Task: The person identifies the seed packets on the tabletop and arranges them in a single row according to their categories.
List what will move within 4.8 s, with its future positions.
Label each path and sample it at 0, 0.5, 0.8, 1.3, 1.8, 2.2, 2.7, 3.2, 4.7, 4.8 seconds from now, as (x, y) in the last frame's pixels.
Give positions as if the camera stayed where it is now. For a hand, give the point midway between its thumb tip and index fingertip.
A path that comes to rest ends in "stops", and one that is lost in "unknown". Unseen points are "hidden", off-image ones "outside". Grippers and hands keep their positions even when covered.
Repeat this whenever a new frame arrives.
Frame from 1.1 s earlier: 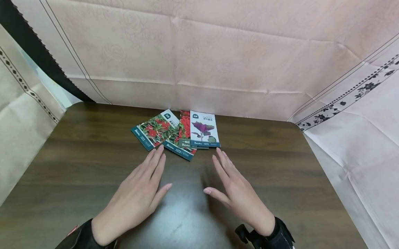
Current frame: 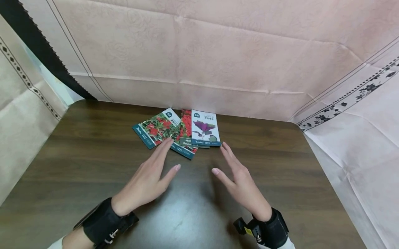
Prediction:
left hand: (175, 153) (178, 150) (181, 149) (184, 146) (183, 144) (184, 138) (185, 132) (191, 125) (191, 133) (191, 133)
right hand: (214, 158) (217, 151) (217, 148) (218, 145) (218, 142) (220, 136) (220, 132) (219, 127) (219, 132) (220, 133)

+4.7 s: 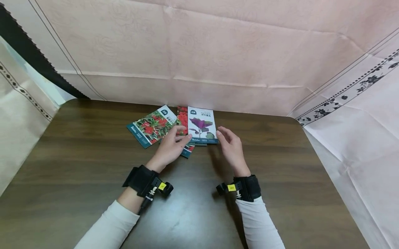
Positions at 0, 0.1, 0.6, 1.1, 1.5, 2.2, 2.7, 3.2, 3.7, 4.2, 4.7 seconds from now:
white seed packet with purple plant: (202, 125) (202, 125) (202, 125) (202, 126) (202, 126) (200, 127) (199, 126) (201, 124) (203, 130) (207, 141) (202, 151)
left hand: (187, 131) (187, 131) (188, 134) (187, 134) (188, 134) (187, 133) (188, 135) (188, 135) (189, 141) (189, 153) (179, 162)

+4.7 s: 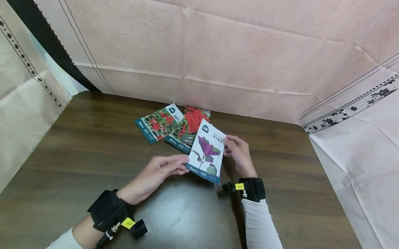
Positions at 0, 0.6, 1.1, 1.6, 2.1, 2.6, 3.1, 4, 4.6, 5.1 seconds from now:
white seed packet with purple plant: (207, 151) (195, 156) (186, 162) (173, 173) (164, 180) (153, 188) (151, 192) stops
left hand: (184, 159) (168, 164) (159, 170) (151, 182) (144, 189) (140, 196) (138, 202) (140, 204) (140, 205) (146, 200)
right hand: (223, 137) (215, 140) (207, 141) (193, 149) (183, 155) (172, 164) (168, 167) (167, 168) (168, 165) (180, 155)

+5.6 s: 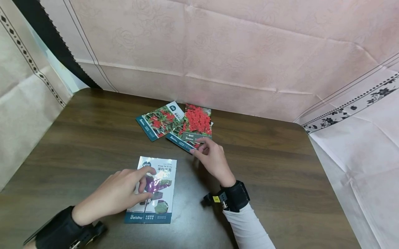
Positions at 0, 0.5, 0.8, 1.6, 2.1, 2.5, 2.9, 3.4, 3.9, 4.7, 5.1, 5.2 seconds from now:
left hand: (154, 185) (160, 167) (167, 153) (184, 139) (182, 134) (180, 131) (180, 132) (182, 135) (182, 137) stops
right hand: (192, 146) (204, 138) (209, 136) (214, 131) (217, 129) (216, 130) (215, 131) (213, 133) (212, 134) stops

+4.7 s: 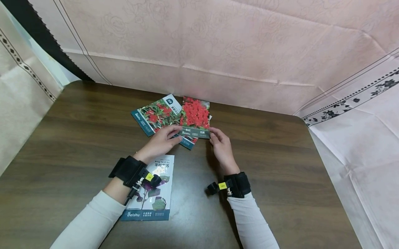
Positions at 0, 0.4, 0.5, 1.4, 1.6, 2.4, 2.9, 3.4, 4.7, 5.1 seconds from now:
green seed packet with dense red flowers: (195, 118) (194, 120) (193, 122) (189, 126) (190, 125) (196, 128) (197, 141) (201, 142) (198, 172) (195, 182)
left hand: (181, 133) (180, 133) (180, 133) (180, 134) (180, 132) (182, 130) (186, 136) (188, 139) (181, 173) (181, 186)
right hand: (209, 130) (210, 130) (210, 130) (208, 133) (208, 133) (216, 126) (220, 124) (222, 125) (211, 145) (208, 155)

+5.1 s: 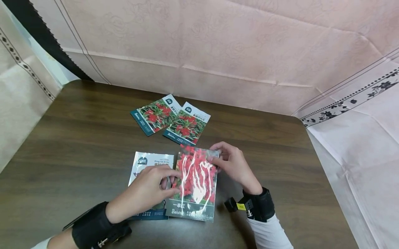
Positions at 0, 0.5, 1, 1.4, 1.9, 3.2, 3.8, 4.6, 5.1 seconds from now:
left hand: (180, 186) (179, 191) (178, 193) (177, 193) (178, 191) (176, 192) (177, 174) (176, 130) (174, 126)
right hand: (208, 154) (204, 159) (201, 160) (199, 160) (198, 159) (199, 160) (203, 145) (208, 127) (205, 126)

